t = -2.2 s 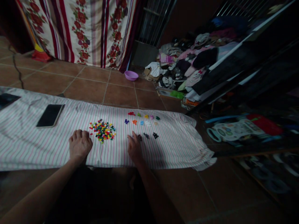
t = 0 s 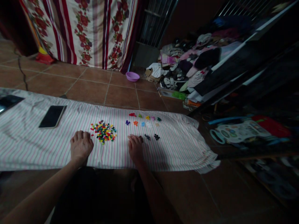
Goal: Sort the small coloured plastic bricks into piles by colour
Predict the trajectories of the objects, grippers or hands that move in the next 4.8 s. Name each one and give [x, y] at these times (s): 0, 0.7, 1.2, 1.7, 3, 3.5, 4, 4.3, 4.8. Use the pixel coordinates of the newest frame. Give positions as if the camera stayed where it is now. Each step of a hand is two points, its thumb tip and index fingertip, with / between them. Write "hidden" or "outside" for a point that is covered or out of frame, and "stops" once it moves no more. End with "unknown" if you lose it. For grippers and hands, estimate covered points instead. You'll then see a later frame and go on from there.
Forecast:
right hand: [130, 141]/[126, 137] [140, 132]/[136, 129] [134, 122]/[133, 123] [134, 127]/[134, 129] [126, 126]/[125, 128] [130, 124]/[125, 123] [150, 125]/[147, 122] [149, 127]/[146, 125] [151, 127]/[147, 125]

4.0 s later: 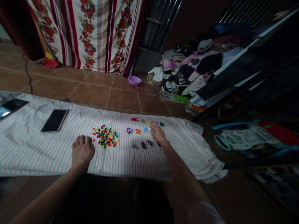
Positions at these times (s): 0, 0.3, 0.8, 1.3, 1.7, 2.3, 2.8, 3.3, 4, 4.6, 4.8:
right hand: [152, 130]/[149, 127] [151, 132]/[149, 130] [154, 132]/[150, 130] [144, 130]/[141, 129] [145, 131]/[143, 130] [158, 130]/[155, 129] [159, 133]/[156, 133] [159, 132]/[156, 132] [140, 130]/[138, 129] [108, 139]/[107, 142] [107, 140]/[108, 142]

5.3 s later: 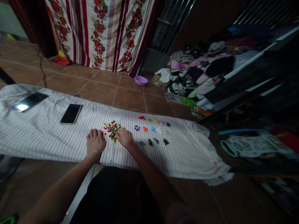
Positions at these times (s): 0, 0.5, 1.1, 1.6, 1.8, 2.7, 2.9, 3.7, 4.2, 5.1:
small dark green brick: hidden [117, 133] [120, 131] [146, 123] [157, 123] [166, 124] [166, 124] [166, 123] hidden hidden
right hand: [118, 134]/[117, 136] [117, 135]/[117, 136] [120, 134]/[119, 133] [147, 124]/[145, 123] [159, 124]/[157, 123] [166, 126]/[164, 125] [166, 125]/[164, 124] [166, 126]/[164, 124] [162, 127]/[159, 126] [127, 137]/[125, 137]

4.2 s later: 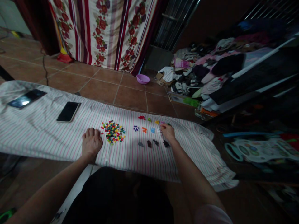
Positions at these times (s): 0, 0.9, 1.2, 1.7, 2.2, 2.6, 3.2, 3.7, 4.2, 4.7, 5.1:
small yellow brick: hidden [124, 135] [125, 137] [142, 127] [159, 124] [157, 123] [157, 123] hidden hidden hidden hidden
right hand: [162, 128]/[159, 126] [125, 137]/[123, 137] [127, 138]/[124, 137] [143, 130]/[141, 129] [160, 126]/[159, 125] [158, 125]/[157, 125] [159, 125]/[157, 125] [163, 126]/[161, 124] [136, 129]/[133, 129] [122, 137]/[119, 136] [122, 137]/[120, 137]

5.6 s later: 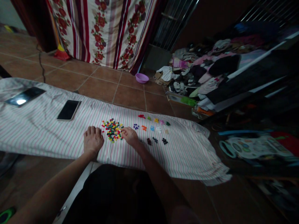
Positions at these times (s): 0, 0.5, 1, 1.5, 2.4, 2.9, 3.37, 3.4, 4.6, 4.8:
small yellow brick: [122, 130] [133, 126] [151, 123] [157, 121] [157, 122] hidden hidden hidden hidden hidden
right hand: [123, 133]/[121, 132] [134, 128]/[132, 129] [152, 124]/[149, 123] [159, 123]/[157, 123] [159, 123]/[157, 122] [143, 123]/[141, 123] [123, 130]/[119, 129] [122, 130]/[119, 130] [123, 130]/[122, 129] [129, 130]/[127, 128]

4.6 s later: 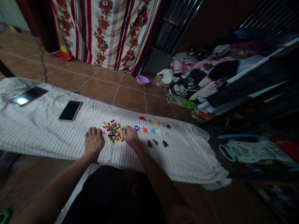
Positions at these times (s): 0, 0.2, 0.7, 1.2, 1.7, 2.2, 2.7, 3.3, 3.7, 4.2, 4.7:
small white brick: [123, 129] [129, 129] [157, 130] [161, 131] hidden hidden hidden hidden hidden hidden hidden
small lime green brick: hidden hidden hidden hidden hidden hidden [115, 123] [116, 123] [123, 122] [140, 119] [147, 116]
right hand: [124, 132]/[123, 131] [130, 131]/[128, 130] [160, 132]/[157, 131] [163, 132]/[161, 132] [162, 131]/[160, 131] [126, 124]/[124, 124] [114, 125]/[114, 126] [116, 124]/[116, 125] [124, 124]/[123, 123] [141, 122]/[139, 120] [147, 119]/[144, 117]

